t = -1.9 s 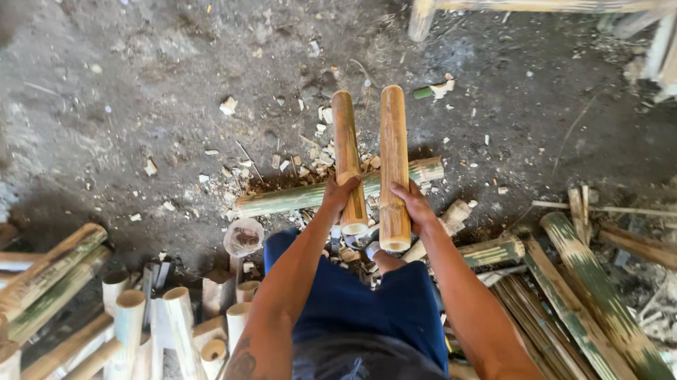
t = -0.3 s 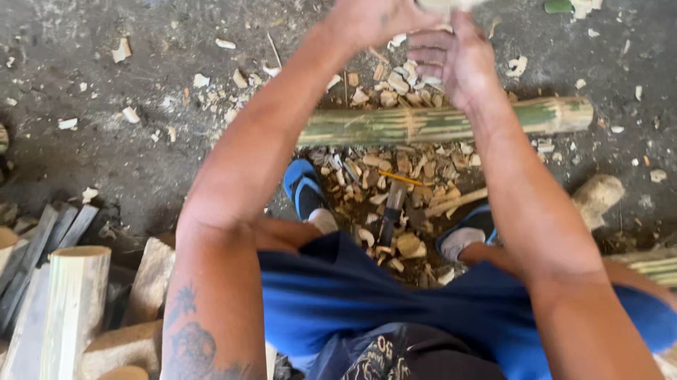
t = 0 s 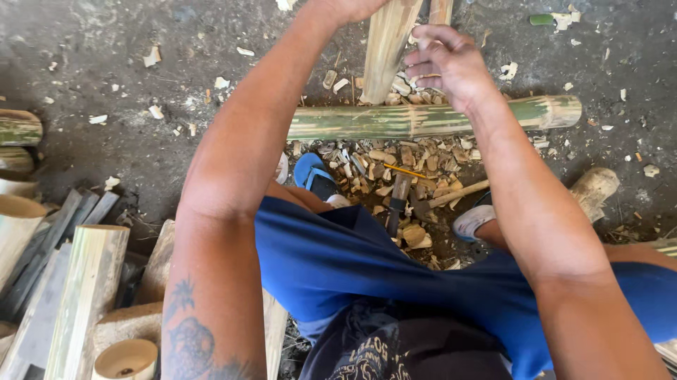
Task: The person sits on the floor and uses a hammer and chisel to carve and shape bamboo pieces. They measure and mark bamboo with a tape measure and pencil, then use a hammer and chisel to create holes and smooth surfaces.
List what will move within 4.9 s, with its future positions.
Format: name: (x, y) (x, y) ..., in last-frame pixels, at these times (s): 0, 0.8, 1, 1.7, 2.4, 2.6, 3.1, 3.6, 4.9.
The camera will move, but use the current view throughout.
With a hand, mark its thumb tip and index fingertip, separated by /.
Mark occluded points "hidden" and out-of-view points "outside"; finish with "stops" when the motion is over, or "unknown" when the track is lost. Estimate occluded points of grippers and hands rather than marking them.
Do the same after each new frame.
pale bamboo tube: (422, 3) (375, 47) (363, 44) (354, 0) outside outside outside (413, 11) (407, 26)
long green bamboo pole: (423, 119) (423, 119) (423, 119) (423, 119) (445, 105) (457, 94) stops
yellow pencil: (407, 172) (407, 172) (407, 172) (387, 130) (400, 92) (415, 82) (441, 100) hidden hidden
right hand: (419, 41)/(415, 30) (379, 87)/(392, 65) (393, 132)/(393, 133) (388, 126)/(384, 124) (404, 144)/(395, 106) (408, 111)/(408, 86) (437, 92)/(433, 89) (381, 119)/(383, 104) (382, 112)/(388, 96)

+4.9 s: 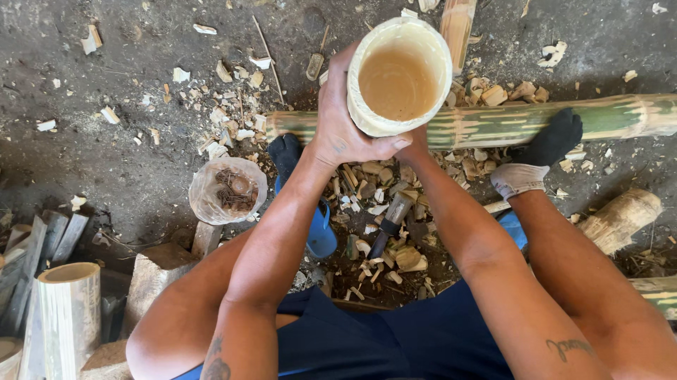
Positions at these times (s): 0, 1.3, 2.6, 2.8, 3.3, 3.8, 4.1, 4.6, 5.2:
pale bamboo tube: (395, 90) (394, 91) (394, 109) (397, 101) (398, 71) (388, 39) (384, 8) outside (381, 21)
yellow pencil: hidden (413, 166) hidden hidden hidden (358, 77) (336, 93) (365, 94) (402, 95)
left hand: (407, 136)/(365, 42) (411, 130)/(371, 32) (413, 151)/(383, 59) (418, 142)/(386, 47) (417, 123)/(378, 27) (428, 100)/(384, 3) (424, 80)/outside (412, 40)/outside (402, 24)/outside
right hand: (376, 131)/(385, 108) (402, 157)/(399, 150) (385, 157)/(384, 145) (406, 130)/(408, 118) (399, 115)/(402, 104) (362, 98)/(362, 92) (342, 98)/(344, 96) (362, 89)/(364, 93) (391, 93)/(394, 112)

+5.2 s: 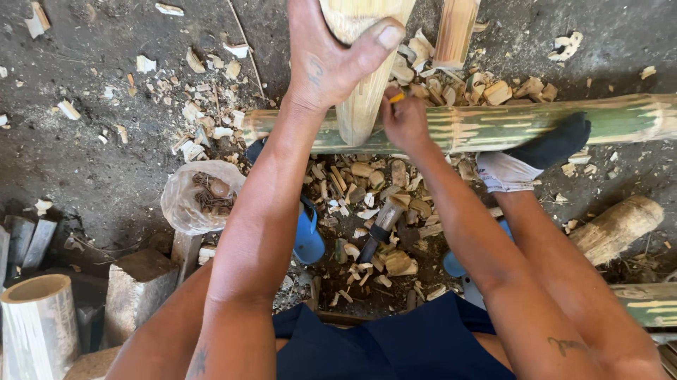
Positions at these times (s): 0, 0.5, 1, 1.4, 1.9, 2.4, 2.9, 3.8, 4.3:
pale bamboo tube: (365, 47) (359, 68) (353, 40) (353, 28) (287, 3) stops
yellow pencil: (396, 98) (398, 137) (363, 189) stops
claw hammer with wooden handle: (434, 229) (434, 229) (434, 229) (434, 229) (461, 228) (435, 232) (335, 189) (33, 173) (30, 152)
clear plastic tub of nails: (202, 196) (202, 196) (202, 196) (202, 196) (202, 196) (202, 196) (211, 201) (210, 275) (210, 275)
left hand: (395, 37)/outside (379, 102)/(340, 19) (372, 95)/(340, 75) (368, 43)/(333, 33) (333, 167)/(352, 109) (340, 159)/(355, 118) (201, 165)/(204, 143) (265, 193)/(267, 189) (319, 167)/(295, 135)
right hand: (384, 95)/(387, 116) (394, 125)/(393, 138) (362, 195)/(371, 185) (377, 191)/(377, 186) (420, 233)/(421, 226) (420, 240)/(418, 221) (338, 170)/(331, 137) (95, 147)/(98, 134) (106, 140)/(113, 120)

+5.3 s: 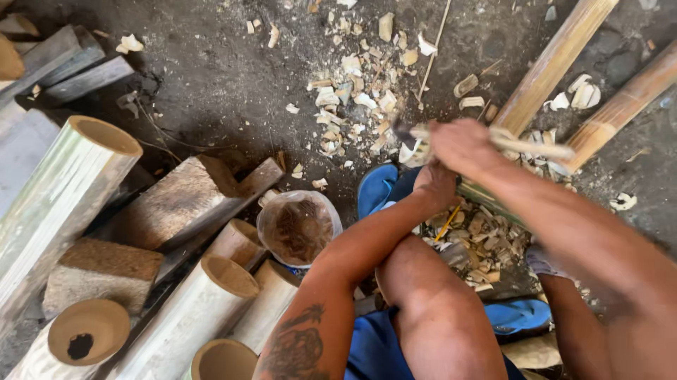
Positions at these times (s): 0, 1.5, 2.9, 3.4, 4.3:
claw hammer with wooden handle: (471, 140) (440, 65) (541, 204) (537, 222) (528, 215)
chisel with wooden handle: (453, 255) (453, 255) (453, 255) (446, 265) (512, 162)
left hand: (460, 209)/(452, 162) (449, 194)/(459, 168) (444, 124)/(456, 108) (452, 274)/(450, 252) (508, 142)/(507, 132)
right hand: (442, 146)/(441, 129) (446, 97)/(446, 85) (511, 202)/(513, 193) (512, 208)/(514, 198) (506, 211)/(516, 194)

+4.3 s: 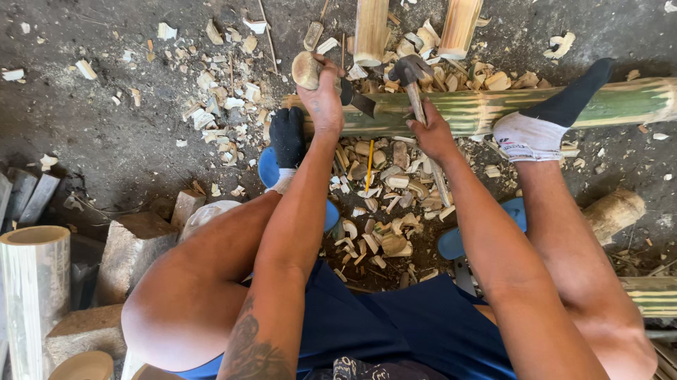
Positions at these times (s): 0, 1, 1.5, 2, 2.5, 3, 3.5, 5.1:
claw hammer with wooden handle: (422, 118) (440, 65) (313, 97) (296, 101) (307, 114) (312, 115) (322, 106) (487, 157)
chisel with wooden handle: (330, 84) (346, 91) (324, 102) (317, 105) (332, 115) (337, 111) (330, 108) (442, 55)
left hand: (330, 65)/(322, 57) (364, 78)/(354, 68) (352, 83)/(341, 74) (346, 88)/(340, 78) (352, 88)/(344, 78) (343, 81)/(346, 70) (355, 90)/(348, 79) (454, 69)/(455, 29)
right hand: (410, 124)/(418, 102) (429, 75)/(434, 59) (336, 107)/(339, 85) (339, 117)/(324, 80) (341, 123)/(331, 98) (332, 121)/(333, 101) (360, 105)/(348, 89) (469, 161)/(469, 160)

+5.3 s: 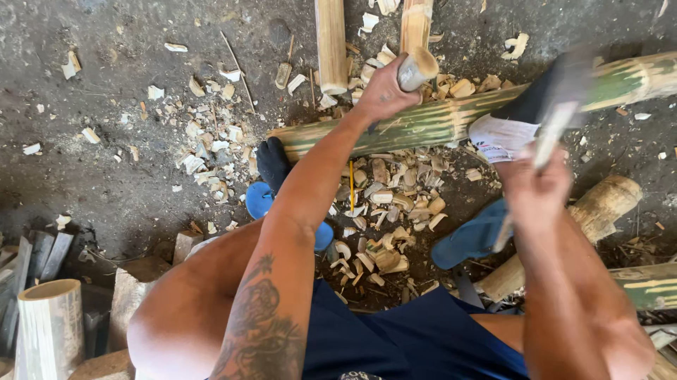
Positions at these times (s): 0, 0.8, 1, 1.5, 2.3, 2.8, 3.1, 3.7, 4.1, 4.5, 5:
claw hammer with wooden handle: (547, 142) (643, 169) (457, 147) (607, 144) (443, 165) (438, 155) (435, 155) (431, 155) (431, 154) (430, 155) (415, 82)
chisel with wooden handle: (405, 81) (429, 103) (427, 100) (420, 107) (412, 113) (416, 108) (408, 84) (330, 81) (308, 98) (306, 99) (319, 99)
left hand: (420, 97)/(417, 59) (428, 124)/(431, 79) (423, 133)/(433, 89) (416, 133)/(425, 94) (411, 136)/(419, 96) (413, 130)/(419, 94) (412, 101)/(402, 73) (342, 62)/(324, 39) (310, 78)/(295, 69) (309, 80)/(295, 71) (334, 88)/(328, 79)
right hand: (527, 155)/(531, 153) outside (453, 156)/(457, 147) (550, 122)/(567, 105) (434, 168)/(438, 164) (426, 161)/(428, 156) (422, 163)/(425, 157) (421, 160)/(424, 154) (422, 160)/(424, 157) (423, 164)/(423, 160) (408, 100)/(410, 78)

